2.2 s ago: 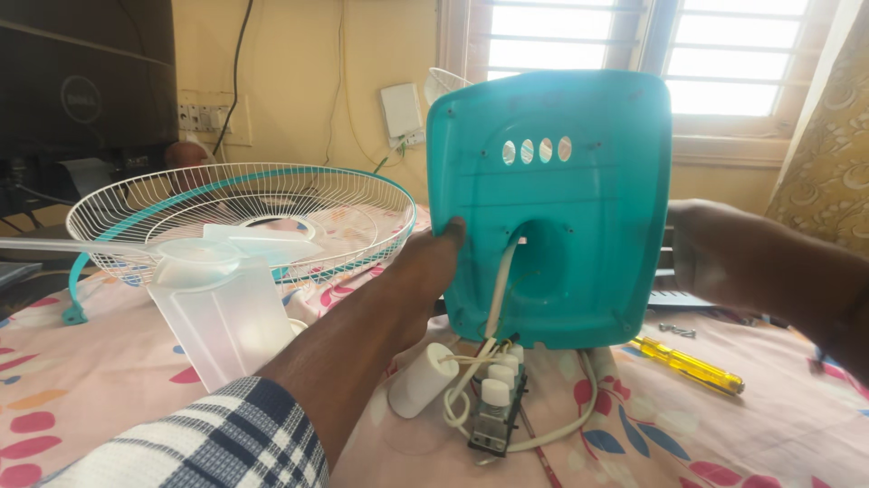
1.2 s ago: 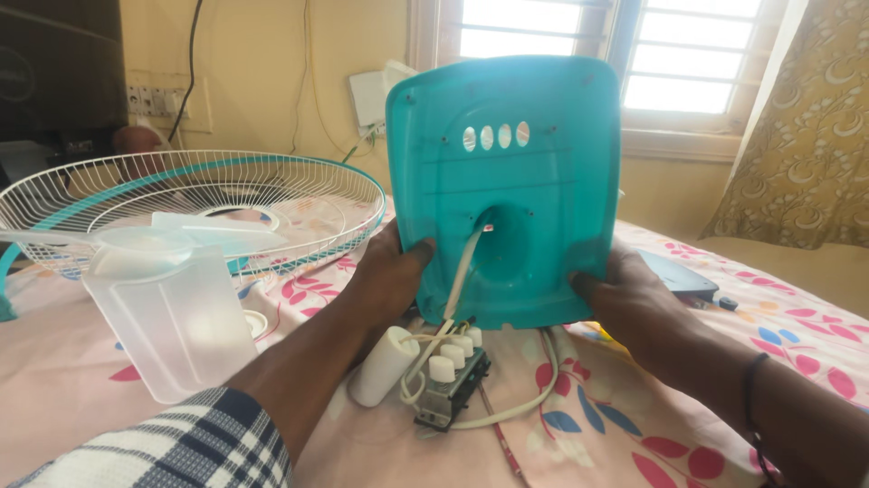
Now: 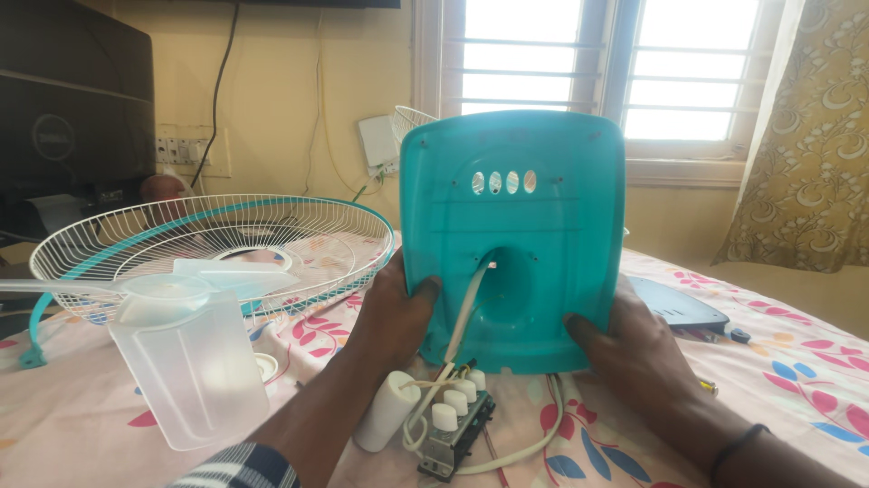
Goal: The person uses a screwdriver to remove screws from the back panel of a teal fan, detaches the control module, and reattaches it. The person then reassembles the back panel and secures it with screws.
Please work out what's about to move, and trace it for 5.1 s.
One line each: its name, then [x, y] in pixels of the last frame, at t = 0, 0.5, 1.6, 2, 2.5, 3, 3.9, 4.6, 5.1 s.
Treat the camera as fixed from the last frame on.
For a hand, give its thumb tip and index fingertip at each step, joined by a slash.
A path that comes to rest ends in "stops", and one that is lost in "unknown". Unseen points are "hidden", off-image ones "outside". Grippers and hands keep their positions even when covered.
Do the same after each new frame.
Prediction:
teal fan base: [512, 244] [517, 246] [544, 267] stops
push-button switch module: [455, 428] [455, 428] [461, 453] [471, 436] [474, 424] [503, 401] [579, 295] [565, 328] [589, 221]
white cylindrical capacitor: [387, 412] [387, 412] [387, 412] [404, 410] [423, 408] [442, 406] [531, 335] [487, 411] [549, 400]
left hand: [433, 279]/[431, 252] [447, 291]/[437, 274] [500, 418]/[459, 350] [494, 371]/[461, 355] [487, 314]/[475, 324] [502, 273]/[514, 295] [508, 204]/[529, 224] [465, 244]/[468, 275] [566, 217]/[523, 193]
right hand: [570, 312]/[583, 298] [626, 284]/[617, 283] [644, 353]/[637, 351] [580, 329]/[573, 323] [577, 292]/[569, 280] [590, 307]/[582, 297] [583, 312]/[582, 276] [605, 271]/[602, 271] [635, 228]/[630, 215]

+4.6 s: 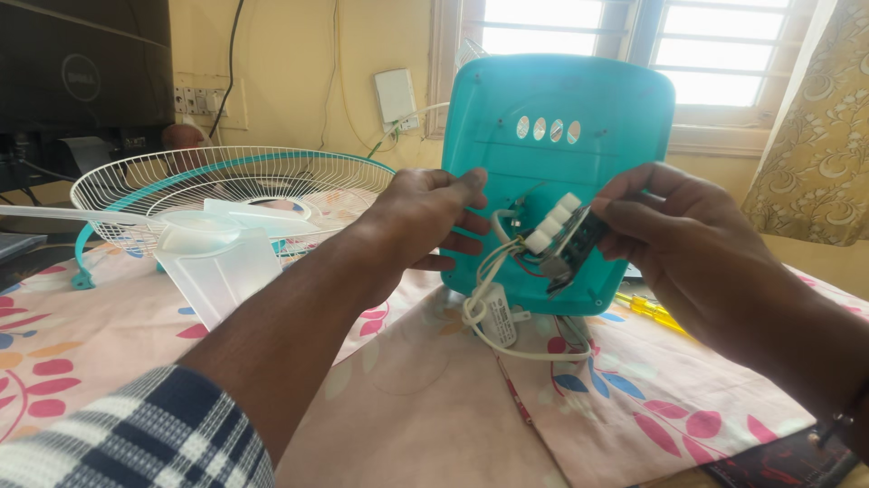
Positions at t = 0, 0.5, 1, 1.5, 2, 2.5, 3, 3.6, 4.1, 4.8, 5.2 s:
teal fan base: [557, 183] [557, 183] [557, 183] [559, 187] [564, 188] [558, 182] [559, 181] [554, 181] [556, 177] [518, 168] [525, 172]
push-button switch module: [568, 239] [599, 137] [565, 125] [568, 140] [567, 140] [563, 133] [563, 131] [558, 132] [558, 127] [515, 119] [526, 123]
white cylindrical capacitor: [494, 316] [545, 305] [499, 291] [524, 288] [528, 286] [500, 256] stops
left hand: [482, 173]/[482, 208] [576, 138]/[539, 121] [519, 101]/[510, 106] [482, 72]/[438, 47] [506, 64]/[523, 69] [534, 138]/[505, 81] [532, 133]/[505, 81] [529, 131]/[501, 83] [528, 130]/[500, 82] [487, 125]/[460, 88] [498, 126]/[464, 83]
right hand: [608, 202]/[605, 202] [639, 166]/[635, 157] [611, 164]/[627, 161] [620, 139]/[617, 141] [619, 143]/[620, 148] [610, 137]/[612, 144] [603, 134]/[616, 142] [611, 144]/[620, 140] [646, 149]/[636, 176] [607, 141]/[587, 169] [610, 150]/[590, 179]

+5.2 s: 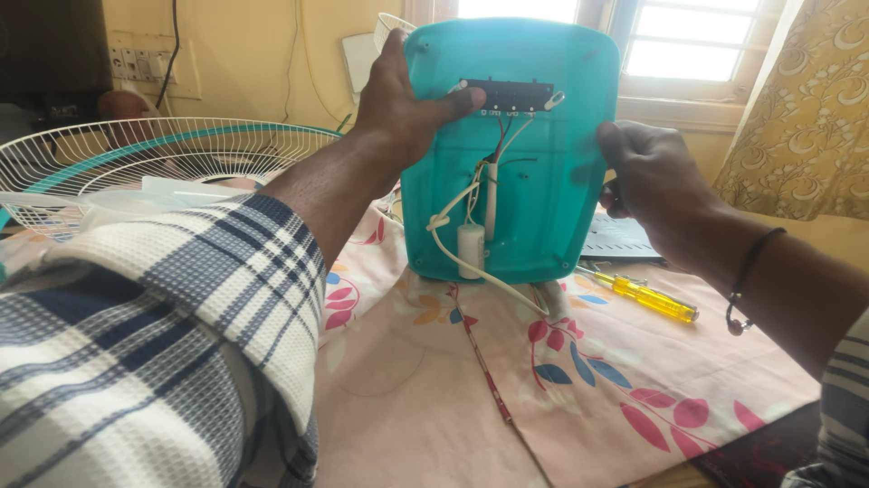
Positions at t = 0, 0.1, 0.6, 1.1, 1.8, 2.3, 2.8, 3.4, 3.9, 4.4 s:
teal fan base: [508, 152] [512, 152] [527, 156] [522, 155] [523, 156] [525, 159] [520, 152] [508, 157] stops
left hand: [479, 99]/[440, 50] [482, 99]/[446, 51] [500, 99]/[464, 51] [500, 101]/[460, 49] [496, 103]/[456, 51] [492, 105]/[447, 48] [492, 101]/[448, 52] [486, 102]/[449, 54] [481, 96]/[444, 55] [480, 99]/[437, 53]
right hand: [600, 128]/[578, 160] [601, 123]/[618, 141] [580, 118]/[578, 112] [577, 127]/[567, 108] [684, 228]/[680, 220] [728, 244]/[728, 231] [700, 276]/[701, 264] [660, 271]/[646, 258] [682, 261]/[666, 255] [648, 263]/[650, 267]

